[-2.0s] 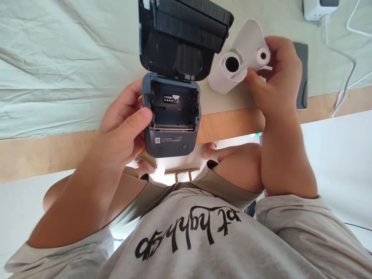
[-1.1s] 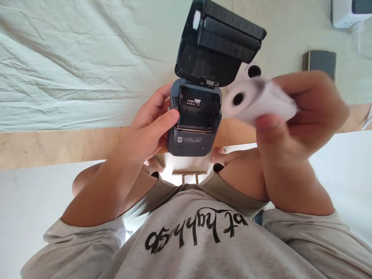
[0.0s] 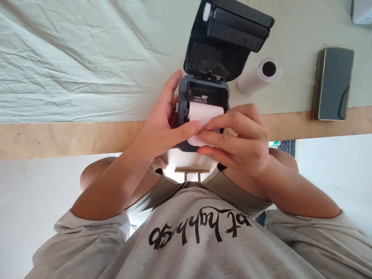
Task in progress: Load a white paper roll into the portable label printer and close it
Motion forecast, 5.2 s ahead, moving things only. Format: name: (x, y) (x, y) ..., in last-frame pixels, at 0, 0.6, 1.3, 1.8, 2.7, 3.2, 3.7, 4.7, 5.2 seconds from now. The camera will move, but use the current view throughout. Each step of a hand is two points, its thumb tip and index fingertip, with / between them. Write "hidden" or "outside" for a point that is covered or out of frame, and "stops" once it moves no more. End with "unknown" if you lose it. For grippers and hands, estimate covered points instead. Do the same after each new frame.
dark portable label printer: (205, 105) (207, 104) (208, 112) (208, 112) (209, 106) (206, 104) (205, 104) (195, 99) (202, 98)
white paper roll with narrow core: (205, 118) (207, 121) (206, 137) (207, 140) (205, 135) (203, 134) (199, 134) (200, 112) (207, 110)
left hand: (197, 130)/(193, 75) (201, 138)/(196, 73) (199, 143)/(194, 75) (200, 123)/(192, 74) (179, 79)/(204, 80) unknown
right hand: (202, 153)/(199, 143) (213, 142)/(242, 91) (222, 125)/(225, 76) (220, 128)/(221, 80) (220, 127)/(226, 70) (217, 129)/(224, 71) (212, 139)/(221, 69) (204, 101)/(201, 98) (214, 116)/(210, 94)

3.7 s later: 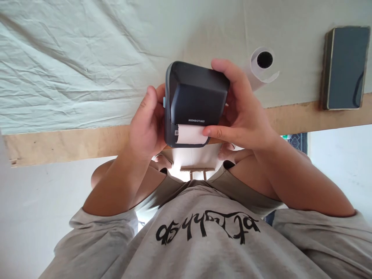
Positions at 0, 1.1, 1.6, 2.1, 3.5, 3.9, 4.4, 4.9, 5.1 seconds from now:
dark portable label printer: (195, 104) (184, 99) (192, 98) stops
white paper roll with narrow core: (192, 134) (193, 111) (199, 110) hidden (284, 76) stops
white paper roll with wide black core: (261, 67) (261, 67) (261, 67) (261, 67) (261, 67) (257, 74) (272, 89) (266, 86) (262, 91)
left hand: (153, 75)/(191, 92) (163, 89)/(183, 89) (161, 87)/(186, 92) (158, 82)/(187, 89) (154, 77)/(191, 84) (163, 85)/(189, 88) (154, 83)/(188, 85) (151, 79)/(189, 86) (151, 79)/(189, 87)
right hand: (204, 139)/(209, 67) (194, 101)/(193, 98) (206, 115)/(198, 93) unknown

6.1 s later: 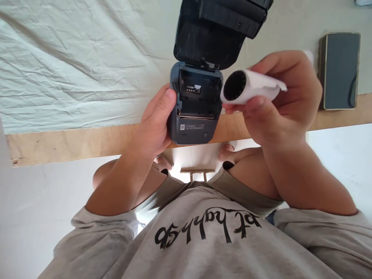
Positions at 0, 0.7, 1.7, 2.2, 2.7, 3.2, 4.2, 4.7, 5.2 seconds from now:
dark portable label printer: (196, 96) (194, 99) (194, 100) (198, 104) (197, 106) (197, 106) (198, 105) (198, 104) (202, 100)
white paper roll with wide black core: (250, 87) (201, 88) (197, 114) (198, 129) (198, 134) (198, 135) (197, 133) (194, 131) (205, 109)
left hand: (161, 77)/(195, 88) (165, 88)/(189, 88) (194, 124)/(184, 78) (195, 124)/(185, 86) (192, 111)/(181, 78) (192, 116)/(187, 83) (170, 88)/(183, 71) (165, 83)/(187, 81) (187, 102)/(196, 77)
right hand: (247, 100)/(248, 83) (198, 100)/(211, 95) (199, 131)/(211, 95) (270, 78)/(256, 37) (206, 120)/(210, 73) (206, 122)/(212, 75) (207, 126)/(212, 73) (205, 133)/(210, 69) (242, 86)/(247, 86)

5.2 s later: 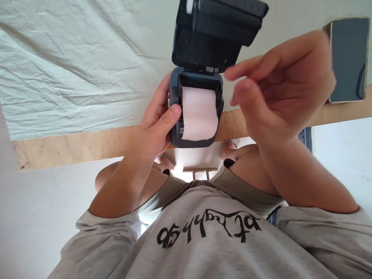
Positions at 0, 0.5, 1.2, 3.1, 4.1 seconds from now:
dark portable label printer: (196, 99) (204, 108) (196, 101) (198, 102) (195, 104)
white paper roll with narrow core: (284, 65) (284, 65) (284, 65) hidden (191, 113)
white paper roll with wide black core: (199, 109) (206, 122) (275, 75) (238, 71) (238, 71)
left hand: (180, 102)/(189, 76) (187, 117)/(197, 86) (179, 100)/(181, 76) (183, 102)/(185, 78) (191, 119)/(181, 77)
right hand: (236, 83)/(241, 83) (210, 118)/(207, 108) (256, 80)/(263, 74) unknown

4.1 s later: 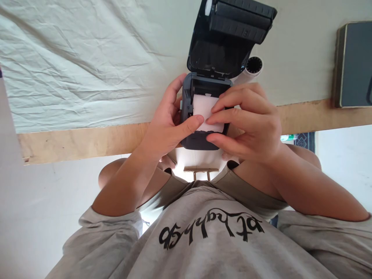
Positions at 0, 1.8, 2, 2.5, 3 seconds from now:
dark portable label printer: (206, 103) (213, 112) (214, 112) (203, 104) (203, 104)
white paper roll with narrow core: (208, 111) (210, 144) (211, 145) (203, 135) (202, 134)
left hand: (203, 118)/(193, 75) (205, 133)/(195, 74) (194, 117)/(202, 92) (155, 85)/(198, 97) (158, 81)/(195, 92)
right hand: (209, 133)/(213, 124) (212, 137)/(228, 79) (214, 136)/(231, 75) (210, 136)/(225, 72) (217, 126)/(221, 74)

